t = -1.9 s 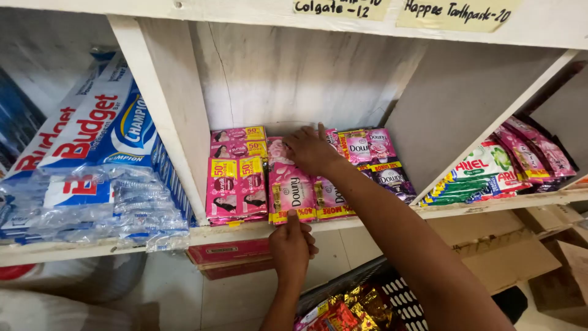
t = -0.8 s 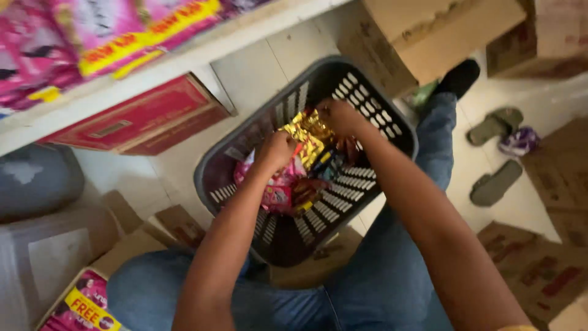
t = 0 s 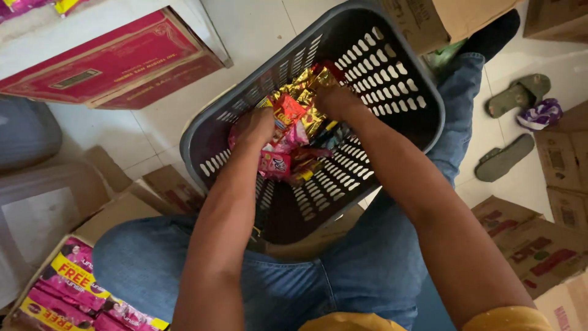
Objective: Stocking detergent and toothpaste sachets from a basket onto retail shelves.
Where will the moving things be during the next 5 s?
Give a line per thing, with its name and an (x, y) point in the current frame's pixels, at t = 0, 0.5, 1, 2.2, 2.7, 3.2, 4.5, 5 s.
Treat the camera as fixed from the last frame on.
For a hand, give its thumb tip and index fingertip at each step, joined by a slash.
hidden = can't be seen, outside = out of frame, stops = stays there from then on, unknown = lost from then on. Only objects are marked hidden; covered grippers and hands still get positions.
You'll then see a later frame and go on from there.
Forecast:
small pink Downy sachet: hidden hidden hidden hidden (297, 111) (315, 121) outside outside
left hand: (267, 120)/(267, 120) (269, 120)/(271, 115) (271, 113)/(278, 104) (261, 113)/(264, 105) (290, 117)/(282, 108) (315, 130)/(317, 128) (250, 5)/outside (245, 25)/(247, 8)
right hand: (320, 102)/(317, 91) (294, 136)/(292, 138) (280, 140)/(273, 131) (290, 122)/(281, 113) (311, 106)/(305, 106) (322, 100)/(317, 102) outside outside

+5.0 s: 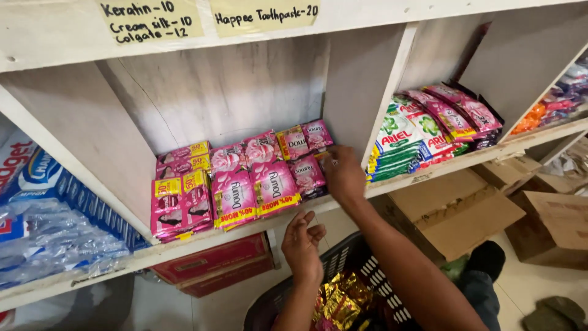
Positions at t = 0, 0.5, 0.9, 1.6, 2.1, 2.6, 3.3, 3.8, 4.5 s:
left hand: (302, 222)/(303, 212) (326, 257)/(325, 253) (327, 285)/(328, 284) (316, 300)/(313, 296) (319, 311)/(318, 302) (312, 300)/(309, 300) (308, 279)/(305, 282) (293, 319)/(289, 318) (321, 269)/(320, 271)
right hand: (328, 157)/(333, 149) (341, 259)/(340, 260) (340, 298)/(341, 295) (343, 289)/(340, 282) (338, 286)/(336, 280) (334, 292)/(334, 287) (336, 328)/(335, 316) (333, 328)/(338, 318) (329, 264)/(330, 261)

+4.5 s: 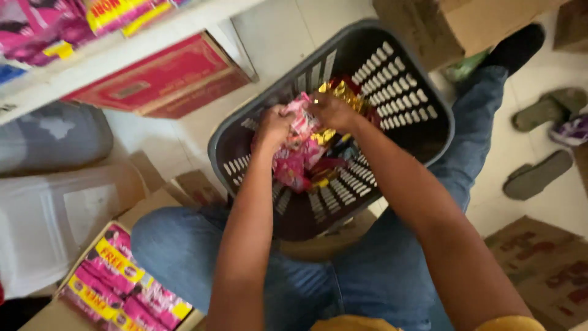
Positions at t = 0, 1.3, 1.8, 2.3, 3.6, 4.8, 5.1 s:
small pink rose-print sachet: (300, 117) outside outside stops
left hand: (296, 113)/(295, 115) outside (313, 35)/outside (288, 103)/(289, 99) (277, 134)/(278, 133) (288, 127)/(289, 125) (297, 130)/(298, 128)
right hand: (303, 106)/(306, 102) outside outside (300, 42)/(301, 32) (316, 140)/(307, 138) (304, 126)/(310, 130) (310, 116)/(311, 119)

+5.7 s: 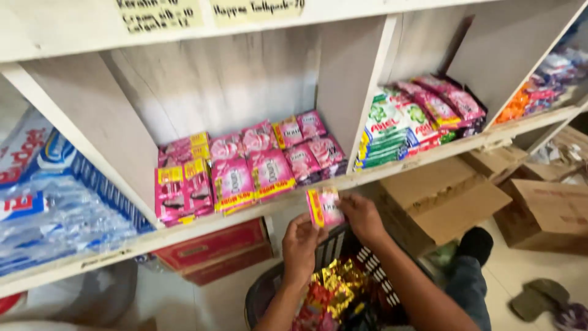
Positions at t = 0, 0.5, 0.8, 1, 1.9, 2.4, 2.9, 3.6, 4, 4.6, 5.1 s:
pink Downy sachet with yellow edge: (324, 206) (303, 158) (304, 156) (306, 154) hidden hidden hidden hidden hidden (309, 155) (309, 155)
folded pink Downy sachet: hidden hidden hidden hidden hidden hidden hidden (310, 272) (314, 262) (319, 256) (336, 168)
left hand: (316, 226)/(313, 217) (317, 201)/(313, 187) (316, 207)/(315, 194) (316, 210)/(316, 197) (317, 266)/(314, 267) (313, 268)/(311, 274) (302, 279)/(300, 283) (315, 265)/(313, 261) (318, 264)/(317, 257) (320, 265)/(312, 250) (339, 186)/(330, 174)
right hand: (337, 201)/(334, 201) (311, 147)/(313, 143) (311, 147)/(313, 141) (319, 142)/(319, 137) (328, 277)/(330, 276) (322, 315)/(319, 305) (338, 267)/(336, 263) (325, 269)/(324, 262) (322, 253)/(323, 255) (345, 260)/(338, 253) (358, 169)/(354, 166)

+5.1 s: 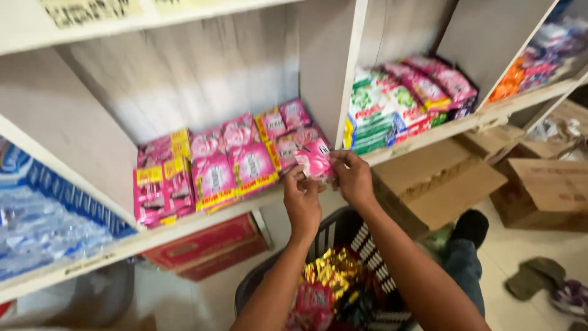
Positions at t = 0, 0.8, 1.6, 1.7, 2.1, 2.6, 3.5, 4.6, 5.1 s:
folded pink Downy sachet: (315, 159) (296, 141) (292, 141) (289, 139) (281, 146) stops
long pink Downy 40% more pack: hidden hidden hidden hidden hidden hidden hidden (316, 252) (331, 251)
left hand: (313, 179)/(305, 168) (301, 177)/(296, 158) (300, 179)/(294, 152) (301, 181)/(296, 153) (304, 258)/(302, 248) (294, 276)/(294, 276) (289, 303)/(292, 297) (319, 269)/(320, 261) (303, 245)/(303, 247)
right hand: (333, 161)/(330, 157) (315, 151)/(317, 139) (303, 151)/(303, 138) (308, 152)/(307, 143) (312, 242)/(315, 242) (312, 286)/(315, 285) (302, 294)/(296, 289) (316, 251)/(313, 251) (340, 238)/(331, 240)

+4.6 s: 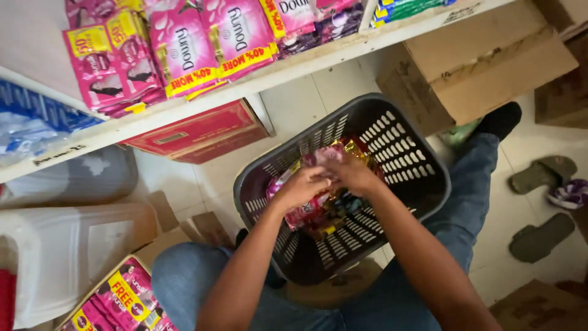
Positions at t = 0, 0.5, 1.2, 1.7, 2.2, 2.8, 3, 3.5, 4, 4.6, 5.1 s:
long pink Downy 40% more pack: (326, 163) (344, 163) (346, 161) (331, 148) (255, 37) (252, 24) (250, 29) (250, 37) (253, 40) (254, 38) (242, 19)
left hand: (328, 181)/(329, 173) (312, 154)/(311, 154) (343, 181)/(336, 169) (321, 180)/(320, 180) (242, 94)/(229, 74) (250, 87)/(241, 74) (259, 93)/(239, 72) (254, 98)/(239, 71) (252, 93)/(238, 70) (248, 90)/(238, 73) (309, 120)/(303, 108)
right hand: (326, 161)/(322, 161) (358, 151)/(347, 153) (368, 119)/(356, 123) (352, 80)/(348, 101) outside outside outside outside outside outside (306, 77)/(303, 75)

